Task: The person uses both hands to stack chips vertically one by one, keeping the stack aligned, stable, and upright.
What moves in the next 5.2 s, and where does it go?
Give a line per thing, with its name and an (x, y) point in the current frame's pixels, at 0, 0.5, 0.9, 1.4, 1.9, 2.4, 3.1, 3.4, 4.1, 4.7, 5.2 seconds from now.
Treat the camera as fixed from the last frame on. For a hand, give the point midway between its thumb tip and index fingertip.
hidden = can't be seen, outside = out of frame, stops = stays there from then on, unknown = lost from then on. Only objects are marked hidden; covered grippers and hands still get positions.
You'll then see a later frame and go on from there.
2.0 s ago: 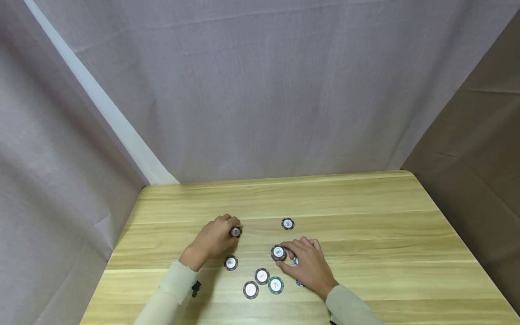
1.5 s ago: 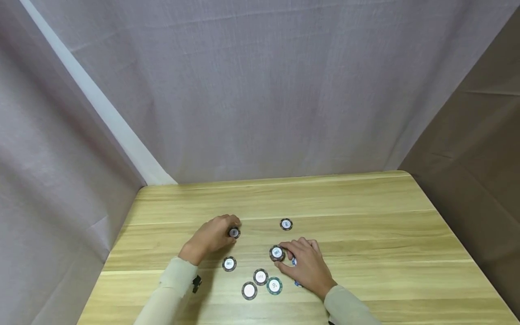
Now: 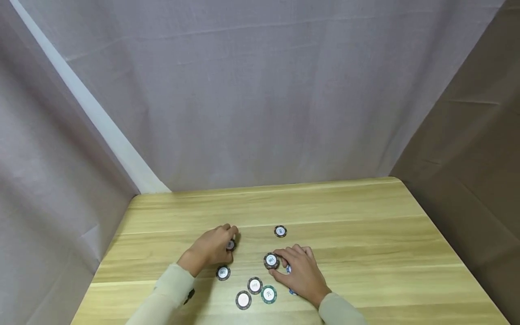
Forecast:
black poker chip: (230, 245) (236, 246) (243, 246) (256, 248) (267, 254) (270, 258) stops
left hand: (242, 243) (246, 249) (253, 249) (267, 245) (280, 250) (283, 256) (282, 257) (269, 257) (241, 261) (238, 265) (238, 268)

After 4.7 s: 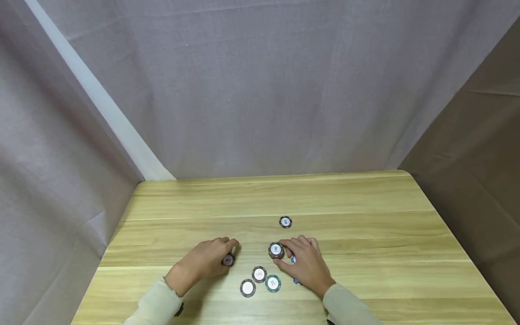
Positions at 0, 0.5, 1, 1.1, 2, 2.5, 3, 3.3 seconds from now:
black poker chip: (228, 260) (229, 263) (231, 263) (233, 263) (250, 256) (264, 245) (277, 248) (278, 249)
left hand: (242, 255) (242, 258) (243, 261) (243, 262) (260, 255) (277, 242) (288, 244) (289, 248)

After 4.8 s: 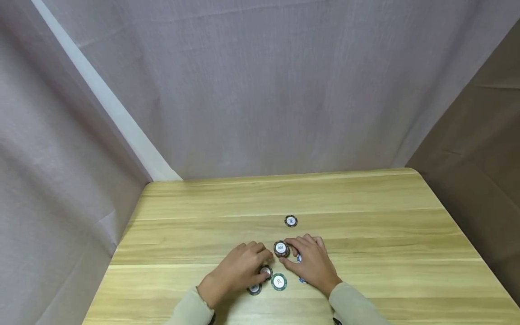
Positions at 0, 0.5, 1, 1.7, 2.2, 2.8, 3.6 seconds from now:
brown poker chip: (265, 273) (265, 272) (265, 274) (268, 261) (274, 251) (280, 247) (283, 247)
left hand: (280, 265) (279, 272) (278, 272) (280, 261) (285, 248) (293, 246) (297, 250)

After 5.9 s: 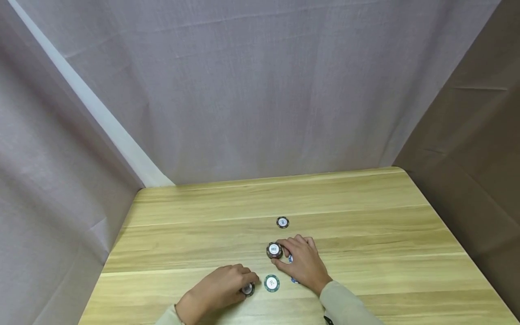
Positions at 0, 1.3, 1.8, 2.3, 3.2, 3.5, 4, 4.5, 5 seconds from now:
brown poker chip: (247, 288) (255, 277) (260, 255) (268, 250) (273, 249) stops
left hand: (260, 288) (269, 276) (275, 255) (281, 247) (287, 249) (286, 248) (278, 250) (282, 275) (285, 287)

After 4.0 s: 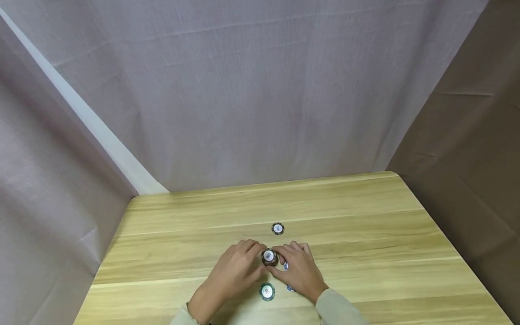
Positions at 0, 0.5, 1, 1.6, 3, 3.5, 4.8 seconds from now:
green poker chip: (267, 292) (267, 292) (268, 292) (269, 291) (266, 280) (264, 263) (268, 256)
left hand: (274, 256) (278, 282) (282, 294) (281, 290) (278, 278) (278, 260) (280, 256)

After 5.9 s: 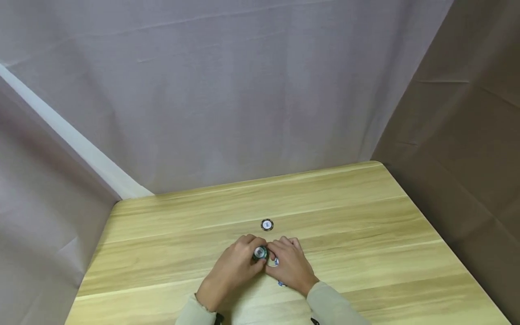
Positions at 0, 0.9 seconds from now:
left hand: (274, 251) (273, 228)

